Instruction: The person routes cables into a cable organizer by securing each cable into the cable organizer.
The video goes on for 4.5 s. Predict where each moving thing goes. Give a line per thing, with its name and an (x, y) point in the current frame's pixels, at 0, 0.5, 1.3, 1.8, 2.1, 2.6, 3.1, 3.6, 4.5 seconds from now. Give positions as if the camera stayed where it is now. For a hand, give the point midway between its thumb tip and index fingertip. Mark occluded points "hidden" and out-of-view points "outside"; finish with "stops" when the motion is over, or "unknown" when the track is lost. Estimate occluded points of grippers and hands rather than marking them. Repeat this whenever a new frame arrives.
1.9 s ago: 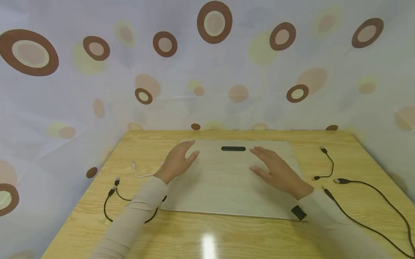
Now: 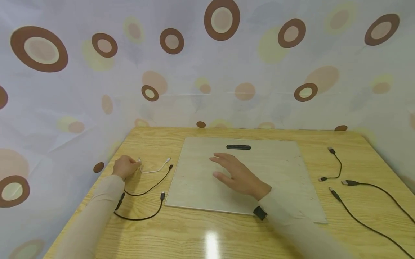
short white USB cable: (154, 171) (154, 171) (153, 170) (154, 170) (154, 169) (156, 164) (156, 163) (163, 163) (166, 162)
left hand: (147, 164) (148, 165) (149, 165) (148, 165) (148, 163) (150, 157) (150, 155) (153, 151) (154, 147)

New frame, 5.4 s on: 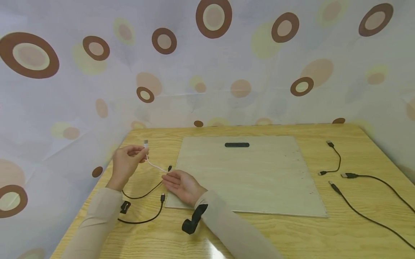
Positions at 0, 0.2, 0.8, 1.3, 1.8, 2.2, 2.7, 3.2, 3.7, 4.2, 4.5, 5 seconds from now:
short white USB cable: (156, 166) (157, 167) (164, 169) (166, 167) (171, 166) (173, 166) (178, 163) (189, 161) (196, 160) (204, 161) (206, 161) (213, 163)
left hand: (155, 148) (156, 149) (158, 150) (159, 150) (164, 149) (166, 148) (172, 143) (182, 141) (190, 140) (200, 136) (204, 136) (216, 138)
right hand: (175, 171) (178, 170) (185, 164) (188, 163) (194, 164) (194, 167) (199, 166) (210, 163) (217, 163) (224, 164) (225, 166) (228, 170)

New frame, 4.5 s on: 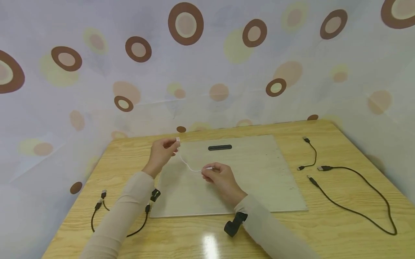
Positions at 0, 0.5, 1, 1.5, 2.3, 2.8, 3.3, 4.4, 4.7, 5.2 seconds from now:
short white USB cable: (188, 166) (195, 167) (202, 166) (209, 165) (213, 161) stops
left hand: (185, 141) (198, 142) (206, 143) (212, 142) (216, 138) (215, 140) stops
right hand: (207, 169) (211, 173) (218, 174) (224, 178) (222, 175) (218, 177) (217, 178) (216, 181) (216, 180) (218, 183)

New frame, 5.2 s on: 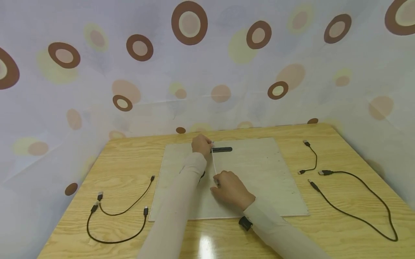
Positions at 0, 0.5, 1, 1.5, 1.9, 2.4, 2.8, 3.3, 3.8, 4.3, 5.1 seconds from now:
left hand: (217, 143) (217, 144) (215, 144) (216, 144) (218, 145) (216, 147) (215, 148) (214, 146) (210, 146) (203, 147) (179, 155)
right hand: (219, 186) (220, 187) (216, 186) (216, 187) (216, 187) (216, 187) (215, 184) (214, 178) (213, 177) (209, 178) (205, 185)

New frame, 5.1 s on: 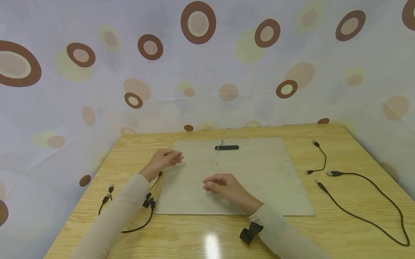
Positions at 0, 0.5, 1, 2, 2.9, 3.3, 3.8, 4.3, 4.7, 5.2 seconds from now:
thin black USB cable: (152, 187) (152, 187) (152, 187) (152, 187) (128, 203) (130, 201) (132, 199) stops
left hand: (186, 152) (173, 163) (158, 166) (125, 179) (119, 186) (118, 189) (119, 190) (121, 189) (121, 180) (119, 177)
right hand: (210, 181) (198, 181) (193, 182) (190, 181) (187, 183) (186, 184) (182, 183) (183, 184) (182, 184) (181, 177)

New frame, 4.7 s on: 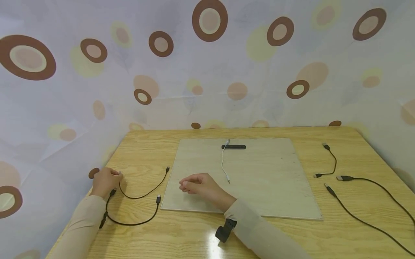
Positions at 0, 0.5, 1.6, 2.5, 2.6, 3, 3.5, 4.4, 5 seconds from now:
thin black USB cable: (142, 196) (142, 195) (144, 186) (142, 172) (141, 170) (138, 167) (141, 167) (142, 172) (144, 185)
left hand: (129, 174) (127, 172) (130, 156) (125, 145) (124, 144) (121, 140) (123, 139) (123, 139) (124, 144)

